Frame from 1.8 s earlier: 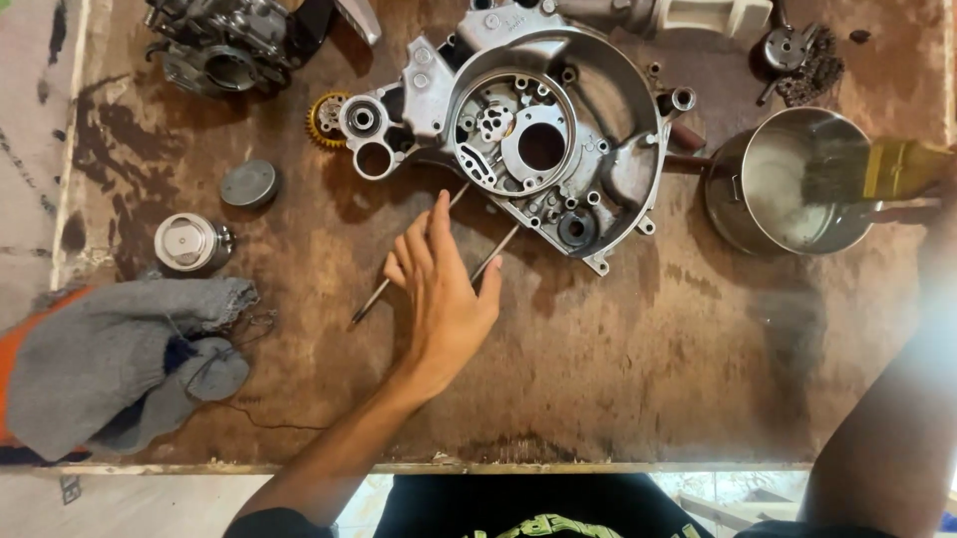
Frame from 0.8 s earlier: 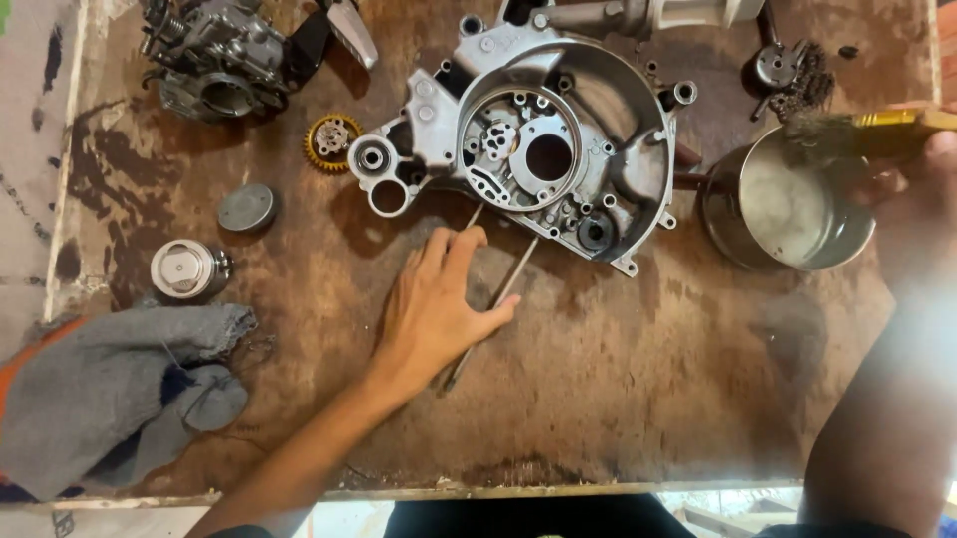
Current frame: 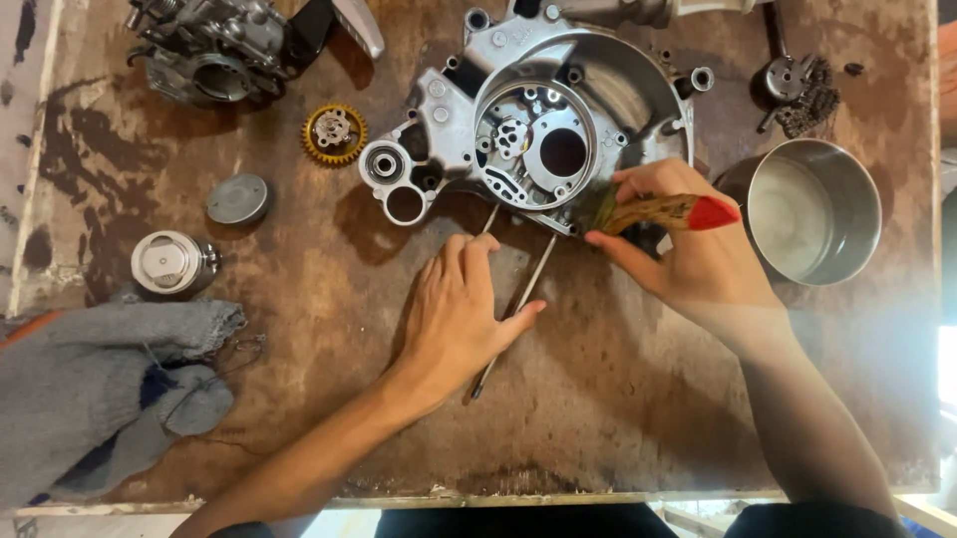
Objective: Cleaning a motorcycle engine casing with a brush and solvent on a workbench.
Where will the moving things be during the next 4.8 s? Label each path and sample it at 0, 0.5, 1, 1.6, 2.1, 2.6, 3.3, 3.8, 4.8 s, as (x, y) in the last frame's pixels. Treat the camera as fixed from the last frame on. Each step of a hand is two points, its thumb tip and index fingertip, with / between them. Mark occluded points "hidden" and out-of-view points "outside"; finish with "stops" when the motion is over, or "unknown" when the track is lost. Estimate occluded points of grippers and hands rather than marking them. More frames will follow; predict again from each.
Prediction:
wooden paintbrush with red tip: (658, 211) (680, 141) (675, 149) (663, 156) (671, 186) (568, 131) (576, 94) (575, 113) (625, 199)
right hand: (594, 244)/(630, 195) (622, 169)/(658, 119) (608, 186)/(637, 147) (599, 196)/(633, 145) (605, 243)/(627, 195) (521, 181)/(533, 144) (526, 127)/(542, 101) (520, 154)/(524, 130) (602, 225)/(617, 213)

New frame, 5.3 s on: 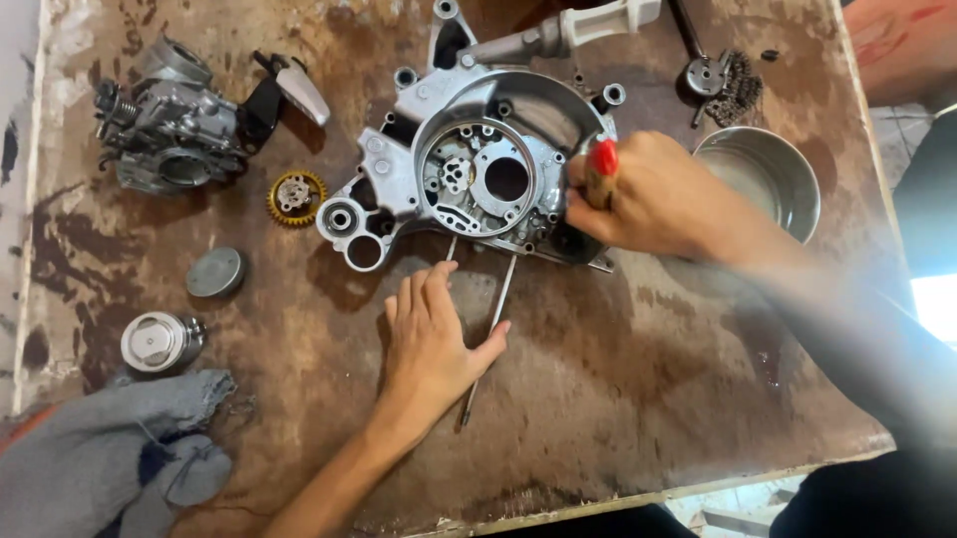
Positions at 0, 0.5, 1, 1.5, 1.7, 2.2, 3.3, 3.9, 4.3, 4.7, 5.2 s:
wooden paintbrush with red tip: (598, 182) (589, 146) (679, 123) (587, 126) (569, 133) (609, 110) (558, 134) (571, 102) (594, 114) (704, 145) (831, 171)
right hand: (570, 204)/(592, 200) (576, 195)/(587, 186) (616, 141)/(626, 137) (554, 134)/(562, 148) (539, 173)/(548, 186) (559, 127)/(566, 134) (525, 131)/(529, 115) (536, 126)/(544, 109) (549, 140)/(555, 117) (611, 142)/(612, 125) (773, 182)/(787, 174)

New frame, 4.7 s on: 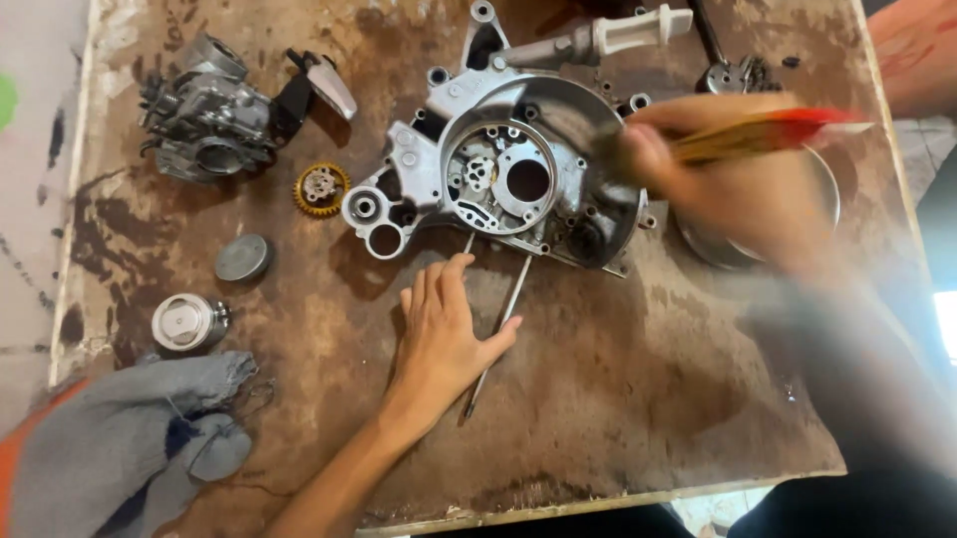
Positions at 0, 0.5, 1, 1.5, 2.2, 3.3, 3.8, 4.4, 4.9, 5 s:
silver engine casing with two long studs: (519, 169) (519, 169) (519, 169) (519, 169) (519, 169) (519, 169) (510, 168) (512, 140) (514, 151) (520, 153)
wooden paintbrush with red tip: (718, 142) (838, 173) (932, 164) (918, 153) (603, 139) (582, 197) (590, 200) (599, 178) (630, 155) (626, 172)
left hand: (515, 323)/(466, 253) (515, 328)/(468, 258) (518, 332)/(471, 261) (519, 327)/(473, 252) (513, 329)/(473, 253) (527, 320)/(469, 255) (543, 318)/(478, 256) (538, 254)/(470, 192) (495, 256)/(400, 175) (499, 254)/(410, 178)
right hand: (628, 138)/(628, 122) (781, 184)/(795, 176) (861, 149)/(869, 154) (914, 118)/(903, 121) (567, 170)/(579, 156) (545, 183)/(550, 171) (547, 181)/(550, 179) (562, 155)/(570, 148) (591, 143)/(599, 136) (584, 147)/(593, 147)

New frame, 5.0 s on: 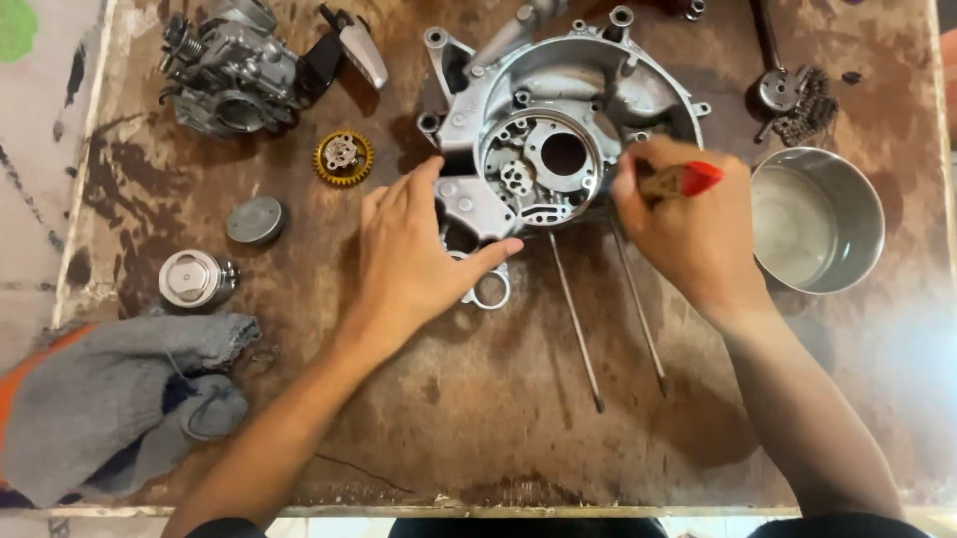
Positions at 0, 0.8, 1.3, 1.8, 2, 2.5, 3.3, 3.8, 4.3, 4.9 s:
wooden paintbrush with red tip: (664, 182) (689, 110) (700, 125) (702, 106) (680, 151) (698, 145) (611, 91) (652, 95) (827, 110) (793, 137)
left hand: (516, 250)/(435, 158) (515, 243)/(441, 167) (514, 240)/(440, 169) (512, 239)/(441, 166) (511, 242)/(440, 169) (508, 244)/(438, 172) (514, 245)/(442, 170) (512, 251)/(440, 173) (509, 243)/(404, 160) (504, 280)/(430, 218)
right hand: (623, 150)/(633, 151) (630, 112)/(665, 115) (621, 125)/(640, 113) (654, 97)/(660, 104) (633, 165)/(637, 158) (642, 169)/(637, 154) (611, 160)/(637, 151) (629, 96)/(649, 91) (761, 87)/(769, 88) (741, 125)/(751, 144)

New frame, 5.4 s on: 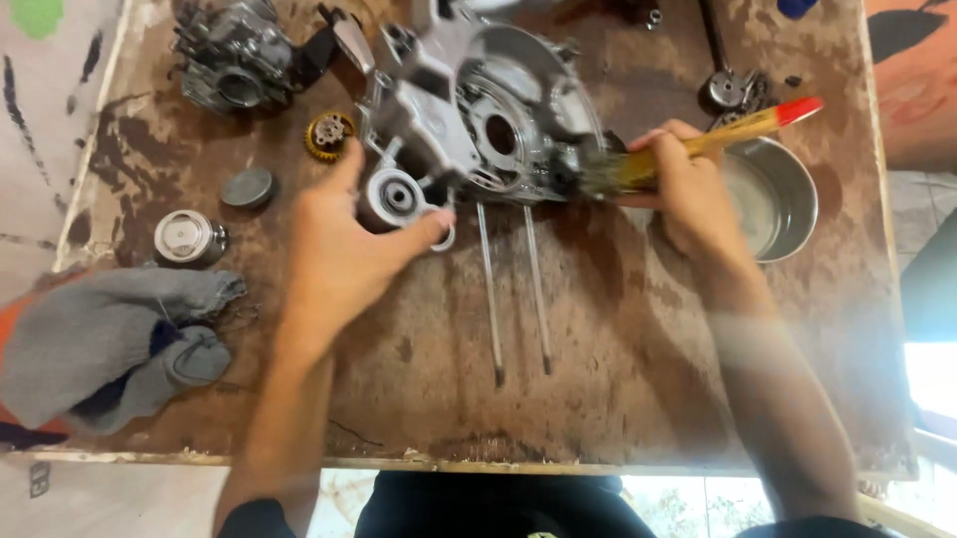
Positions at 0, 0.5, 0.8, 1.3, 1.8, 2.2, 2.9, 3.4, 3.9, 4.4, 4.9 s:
silver engine casing with two long studs: (481, 124) (456, 119) (457, 112) (453, 76) (460, 77) (478, 95) (493, 78) (479, 77) (474, 68) (461, 70) (466, 70)
wooden paintbrush with red tip: (700, 143) (617, 164) (620, 166) (625, 173) (671, 170) (905, 239) (923, 206) (899, 208) (538, 36) (563, 54) (546, 45)
left hand: (452, 227)/(414, 162) (454, 153)/(384, 65) (475, 188)/(379, 70) (447, 125)/(382, 7) (455, 141)/(384, 15) (462, 176)/(402, 27) (460, 147)/(416, 5) (474, 147)/(421, 1) (480, 127)/outside (475, 120)/outside (473, 138)/(402, 10)
right hand: (661, 139)/(642, 150) (575, 157)/(574, 168) (573, 160)/(576, 172) (588, 154)/(575, 171) (623, 151)/(618, 143) (855, 222)/(882, 204) (878, 195)/(889, 187) (871, 194)/(877, 191) (503, 49)/(513, 43) (531, 72)/(533, 70) (513, 64)/(517, 62)

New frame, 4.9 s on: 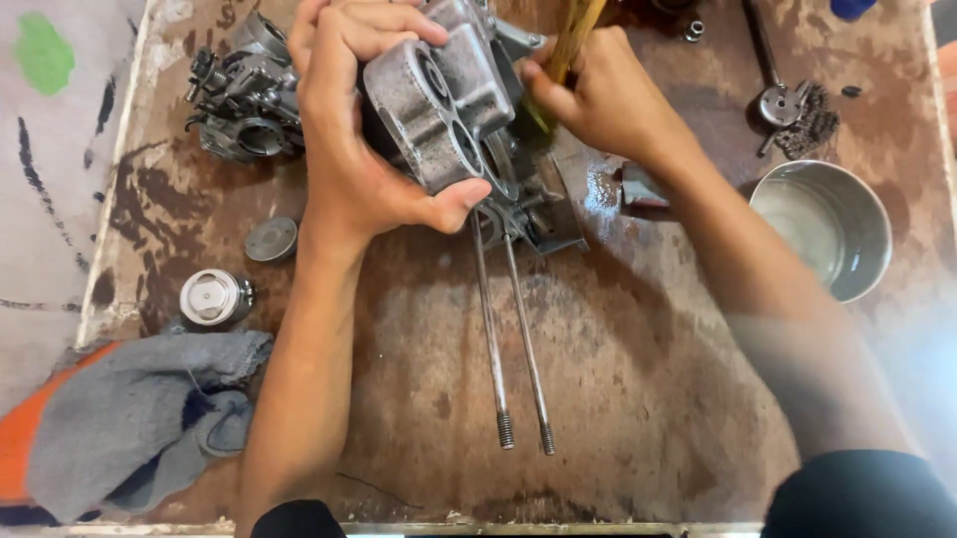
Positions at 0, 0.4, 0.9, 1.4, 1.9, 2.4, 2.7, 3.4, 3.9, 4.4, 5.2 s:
silver engine casing with two long studs: (476, 120) (473, 130) (472, 125) (473, 125) (478, 125) (475, 135) (477, 130) (478, 128) (473, 131) stops
wooden paintbrush with red tip: (562, 60) (555, 77) (551, 85) (610, 148) (617, 157) (609, 185) (630, 159) (591, 159) (613, 161) (629, 101) (602, 152)
right hand: (526, 84)/(530, 80) (525, 100)/(539, 110) (517, 100)/(529, 105) (575, 157)/(586, 178) (582, 161)/(581, 173) (573, 181)/(567, 194) (591, 159)/(583, 174) (561, 181)/(574, 196) (580, 179)/(579, 187) (591, 103)/(591, 100) (576, 150)/(582, 164)

